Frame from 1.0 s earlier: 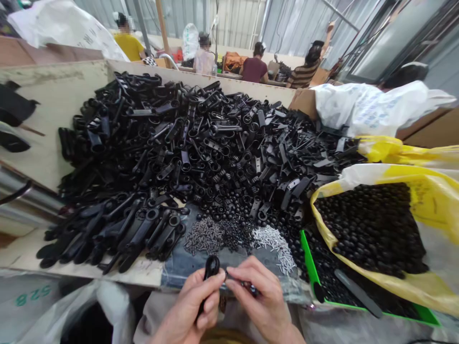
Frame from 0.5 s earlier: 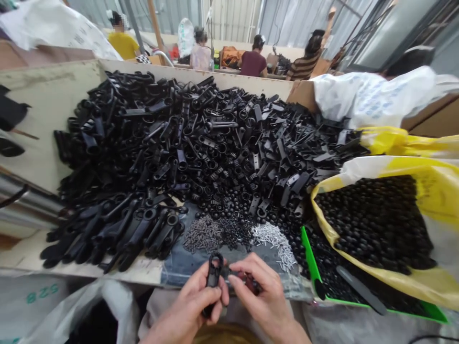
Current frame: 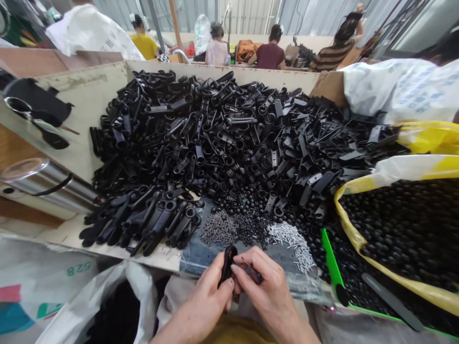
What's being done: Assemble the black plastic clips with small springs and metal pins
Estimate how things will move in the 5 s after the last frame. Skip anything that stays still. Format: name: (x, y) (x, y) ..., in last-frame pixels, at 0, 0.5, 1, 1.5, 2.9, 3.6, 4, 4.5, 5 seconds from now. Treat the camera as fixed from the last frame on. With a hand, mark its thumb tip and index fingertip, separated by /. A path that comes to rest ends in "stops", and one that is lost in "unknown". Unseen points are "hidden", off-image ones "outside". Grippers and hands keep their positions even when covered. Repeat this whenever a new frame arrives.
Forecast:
black plastic clip: (227, 265) (225, 263) (223, 260) (223, 260) (218, 264) (212, 265) (214, 252) (221, 244) (218, 246)
thin metal pick tool: (247, 269) hidden hidden hidden hidden hidden (261, 207) (259, 244) hidden
left hand: (230, 277)/(223, 252) (224, 272)/(220, 254) (227, 265)/(230, 273) (228, 265)/(230, 273) (222, 266)/(225, 279) (225, 269)/(222, 261) (228, 242)/(230, 244) (224, 234)/(226, 227) (223, 234)/(223, 229)
right hand: (237, 265)/(235, 266) (238, 275)/(228, 268) (250, 277)/(232, 268) (242, 277)/(226, 279) (250, 281)/(231, 282) (262, 290)/(246, 281) (270, 210)/(268, 212) (241, 256)/(233, 258) (233, 269)/(225, 256)

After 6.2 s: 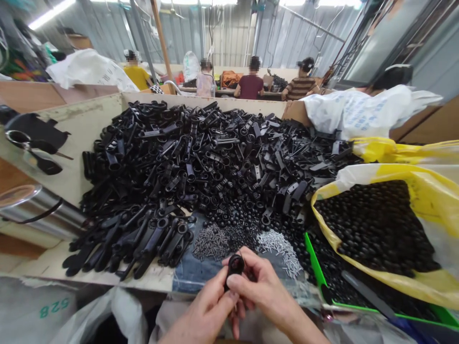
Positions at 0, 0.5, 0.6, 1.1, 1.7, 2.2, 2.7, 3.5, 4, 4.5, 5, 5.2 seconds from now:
black plastic clip: (233, 270) (232, 269) (235, 274) (142, 225) hidden hidden hidden hidden hidden hidden hidden hidden
black plastic clip: hidden hidden hidden hidden (232, 204) (210, 269) (212, 270) (227, 284) (233, 292) (238, 300) stops
thin metal pick tool: hidden hidden hidden (213, 201) (223, 202) (230, 204) hidden hidden hidden hidden hidden hidden
left hand: (239, 282)/(240, 267) (234, 283)/(236, 288) (229, 287)/(231, 278) (147, 224)/(147, 213) (198, 241)/(207, 252) (220, 255)/(227, 252) (221, 260)/(225, 252) (236, 286)/(239, 286) (240, 297)/(244, 289) (244, 304)/(248, 296) (244, 302)/(250, 301) (245, 305)/(251, 302)
right hand: (229, 275)/(226, 268) (228, 267)/(238, 281) (227, 275)/(232, 282) (212, 208)/(210, 206) (241, 209)/(243, 214) (226, 216)/(229, 214) (232, 230)/(225, 229) (240, 276)/(232, 279) (248, 291)/(236, 290) (254, 305)/(241, 295) (256, 304)/(244, 297) (258, 305)/(244, 301)

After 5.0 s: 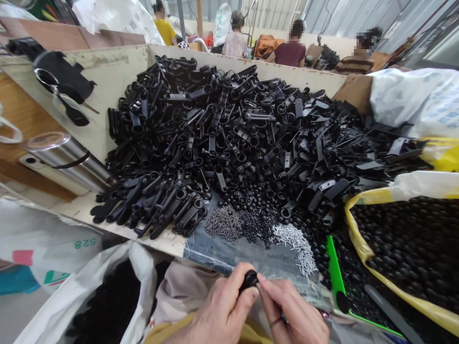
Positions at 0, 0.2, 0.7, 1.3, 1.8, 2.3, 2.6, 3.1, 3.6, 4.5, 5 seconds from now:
black plastic clip: (248, 281) (250, 283) (250, 282) (246, 282) (225, 271) (222, 272) (222, 274) (226, 239) (224, 245) (223, 244) (222, 239)
thin metal pick tool: hidden hidden hidden hidden hidden hidden hidden hidden (252, 233) (244, 245) (246, 247)
left hand: (255, 287)/(258, 285) (255, 289)/(260, 286) (252, 289)/(255, 286) (243, 289)/(255, 276) (233, 279)/(232, 269) (225, 275)/(221, 258) (226, 282)/(219, 261) (218, 240)/(224, 240) (217, 247)/(221, 247) (227, 244)/(227, 248) (220, 240)/(220, 240)
right hand: (266, 291)/(255, 282) (268, 292)/(255, 286) (263, 294)/(254, 284) (252, 281)/(247, 266) (238, 256)/(231, 258) (229, 268)/(222, 261) (230, 276)/(222, 266) (270, 252)/(261, 254) (257, 238)/(252, 244) (244, 246)/(236, 250) (239, 241)/(231, 246)

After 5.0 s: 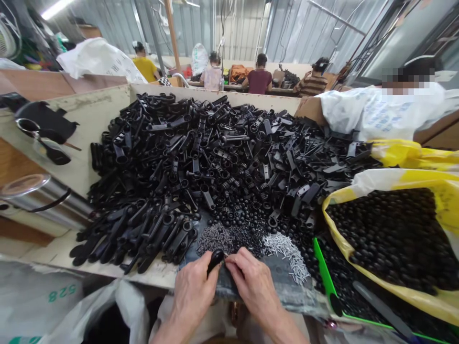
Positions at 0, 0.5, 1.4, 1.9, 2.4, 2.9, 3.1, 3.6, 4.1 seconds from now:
black plastic clip: (214, 261) (210, 267) (215, 267) (221, 276) (224, 276) (224, 274) (222, 272) (218, 267) (218, 267)
thin metal pick tool: (237, 265) (239, 268) (254, 263) (247, 275) (240, 273) (237, 278) hidden hidden hidden
left hand: (212, 262)/(213, 262) (229, 267)/(221, 275) (235, 268)/(229, 276) (237, 270)/(233, 277) (234, 292)/(234, 269) (226, 286)/(222, 262) (222, 279)/(221, 262) (221, 270)/(225, 268) (222, 268)/(227, 271)
right hand: (231, 260)/(224, 267) (232, 266)/(227, 273) (236, 268)/(234, 271) (241, 276)/(236, 274) (233, 274)/(228, 272) (231, 273)/(230, 287) (233, 279)/(223, 276) (247, 282)/(232, 271) (239, 282)/(222, 273)

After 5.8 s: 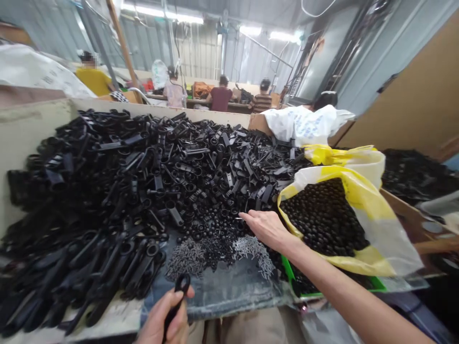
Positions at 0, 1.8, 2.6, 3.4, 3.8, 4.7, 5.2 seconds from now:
black plastic clip: hidden (191, 279) (200, 290) (88, 274) (88, 267) hidden hidden
black plastic clip: hidden hidden hidden hidden (161, 220) (195, 288) (194, 300)
thin metal pick tool: (240, 218) hidden hidden hidden (173, 214) (238, 217) (221, 268)
right hand: (251, 221)/(242, 219) (197, 283)/(209, 286) (196, 284)/(203, 291) (93, 248)/(111, 226) (173, 222)/(178, 219) (242, 221)/(238, 223) (209, 269)/(204, 273)

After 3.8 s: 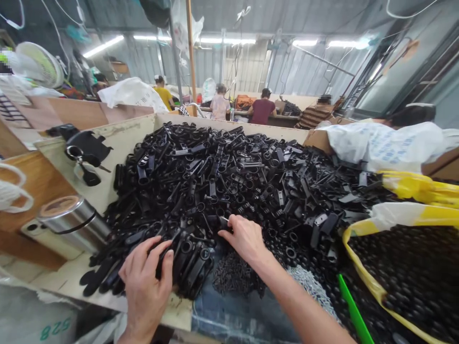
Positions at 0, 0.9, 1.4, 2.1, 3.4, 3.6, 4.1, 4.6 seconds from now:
black plastic clip: (214, 224) (253, 308) (253, 322) (252, 319) (251, 329) (247, 331) (241, 341) (247, 304)
thin metal pick tool: (224, 220) (291, 240) (284, 297) (279, 311) (280, 303) (272, 311) (262, 317) (287, 310)
left hand: (168, 252)/(171, 243) (261, 283)/(259, 282) (265, 306)/(262, 293) (259, 321)/(260, 309) (254, 338)/(251, 310) (261, 339)/(250, 317) outside/(232, 322) (242, 307)/(247, 317)
right hand: (224, 228)/(229, 227) (296, 246)/(291, 247) (270, 293)/(263, 295) (264, 306)/(259, 310) (262, 314)/(254, 305) (259, 310)/(247, 306) (253, 340)/(242, 319) (279, 304)/(274, 313)

